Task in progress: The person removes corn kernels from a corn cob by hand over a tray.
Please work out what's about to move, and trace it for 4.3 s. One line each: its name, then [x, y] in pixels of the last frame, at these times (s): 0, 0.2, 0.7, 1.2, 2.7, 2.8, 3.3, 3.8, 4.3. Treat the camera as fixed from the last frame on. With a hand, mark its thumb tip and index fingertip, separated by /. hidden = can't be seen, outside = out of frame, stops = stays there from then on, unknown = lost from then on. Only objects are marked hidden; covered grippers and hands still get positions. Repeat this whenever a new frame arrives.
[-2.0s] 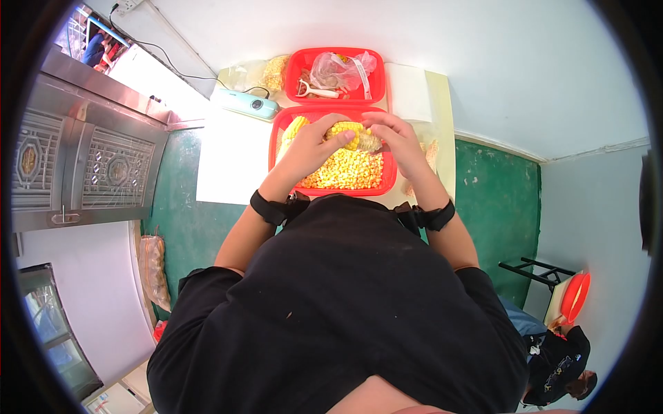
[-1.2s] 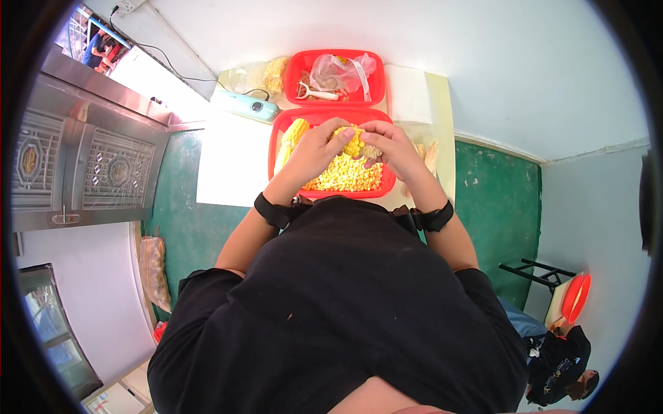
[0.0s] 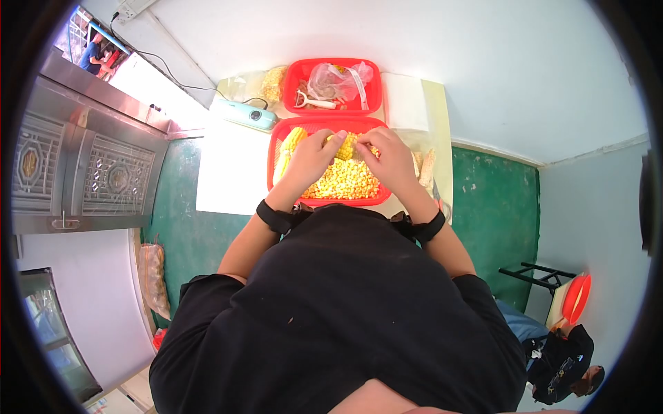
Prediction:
right hand: [364, 147]/[364, 140] [367, 142]/[369, 134] [354, 142]/[349, 135] [356, 153]/[354, 138] [349, 154]/[352, 145] [350, 153]/[352, 147] [352, 155]/[358, 146] [363, 140]/[360, 144] [374, 134]/[369, 135]

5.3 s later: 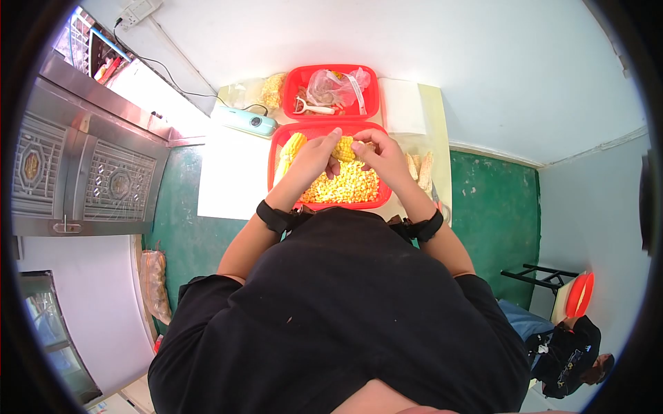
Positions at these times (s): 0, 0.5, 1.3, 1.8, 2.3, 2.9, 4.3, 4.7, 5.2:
right hand: [356, 143]/[354, 142] [359, 141]/[356, 133] [362, 142]/[360, 135] [369, 142]/[367, 143] [357, 141]/[352, 140] [360, 143]/[358, 136] [350, 158]/[352, 148] [360, 151]/[357, 145] [351, 144]/[346, 141]

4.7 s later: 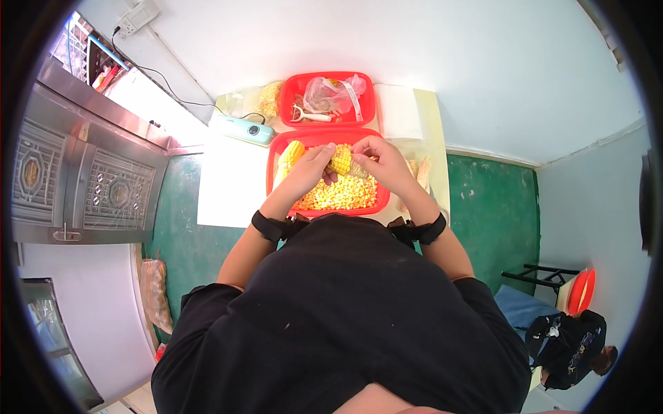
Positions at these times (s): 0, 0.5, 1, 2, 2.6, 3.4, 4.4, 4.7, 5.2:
left hand: [332, 143]/[339, 161] [330, 140]/[339, 150] [322, 138]/[330, 150] [317, 138]/[328, 153] [322, 139]/[331, 156] [327, 138]/[337, 156] [324, 140]/[332, 157] [316, 136]/[328, 153] [338, 143]/[342, 154]
right hand: [357, 158]/[354, 152] [348, 151]/[343, 148] [351, 155]/[346, 144] [350, 157]/[349, 141] [343, 163]/[345, 156] [339, 160]/[342, 144] [347, 156]/[349, 149] [363, 148]/[365, 138] [345, 159]/[341, 148]

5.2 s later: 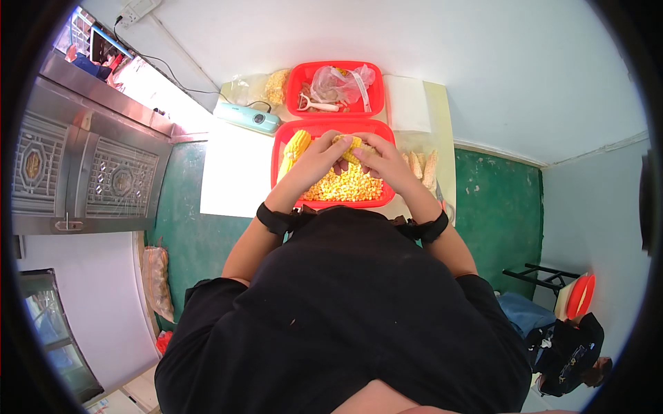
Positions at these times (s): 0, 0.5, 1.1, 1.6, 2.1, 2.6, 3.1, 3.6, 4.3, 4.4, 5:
partly shelled corn cob: [352, 149] [357, 153] [357, 157] [354, 158] [347, 157] [337, 141] [342, 144] [351, 146] [348, 147] stops
left hand: [347, 135]/[350, 147] [348, 136]/[353, 149] [348, 142]/[356, 153] [343, 135]/[351, 151] [337, 138]/[348, 153] [328, 129]/[330, 137] [335, 130]/[339, 142] [341, 138]/[345, 143] [337, 133]/[339, 144] stops
right hand: [353, 152]/[349, 140] [365, 147]/[353, 146] [363, 161]/[353, 145] [359, 158]/[350, 147] [357, 160]/[344, 152] [358, 150]/[360, 140] [349, 143]/[354, 146] [361, 133]/[358, 139] [364, 137]/[359, 133] [353, 145]/[350, 140] [353, 144]/[349, 146]

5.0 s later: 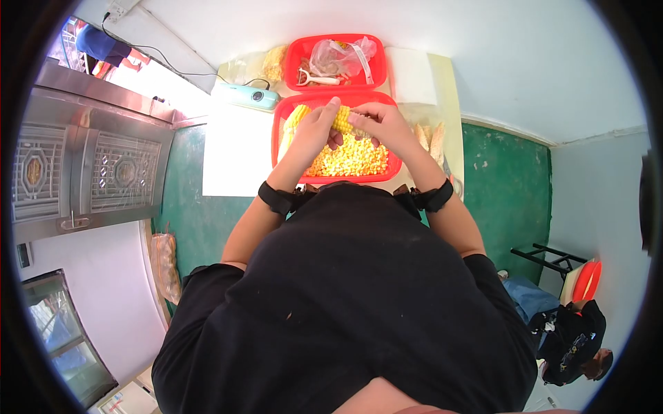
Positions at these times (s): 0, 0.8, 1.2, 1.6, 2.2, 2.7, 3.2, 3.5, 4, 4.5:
left hand: [335, 99]/[341, 119] [339, 99]/[344, 120] [338, 101]/[346, 120] [343, 109]/[346, 121] [340, 103]/[341, 116] [342, 103]/[345, 119] [345, 106]/[345, 118] stops

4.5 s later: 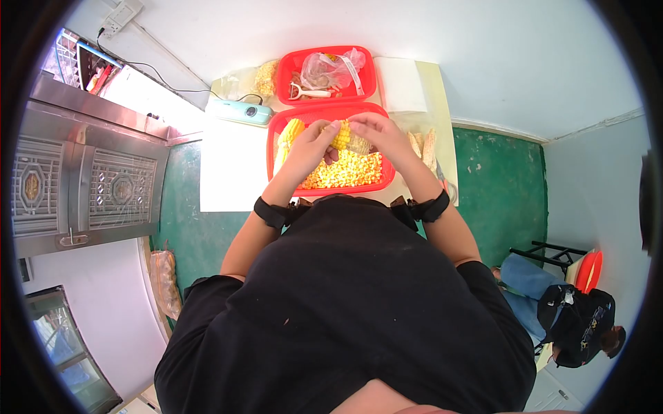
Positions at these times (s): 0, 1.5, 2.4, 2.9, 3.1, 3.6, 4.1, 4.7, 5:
left hand: [337, 122]/[340, 133] [337, 122]/[343, 128] [341, 123]/[344, 130] [345, 119]/[347, 127] [346, 117]/[350, 125] [344, 118]/[347, 126] [338, 115]/[341, 125] [346, 111]/[344, 123] [336, 109]/[335, 119]
right hand: [353, 128]/[350, 122] [359, 125]/[348, 126] [357, 131]/[357, 130] [365, 122]/[359, 119] [357, 126]/[348, 124] [356, 128]/[347, 124] [360, 131]/[359, 117] [363, 127]/[369, 125] [372, 125]/[376, 122]

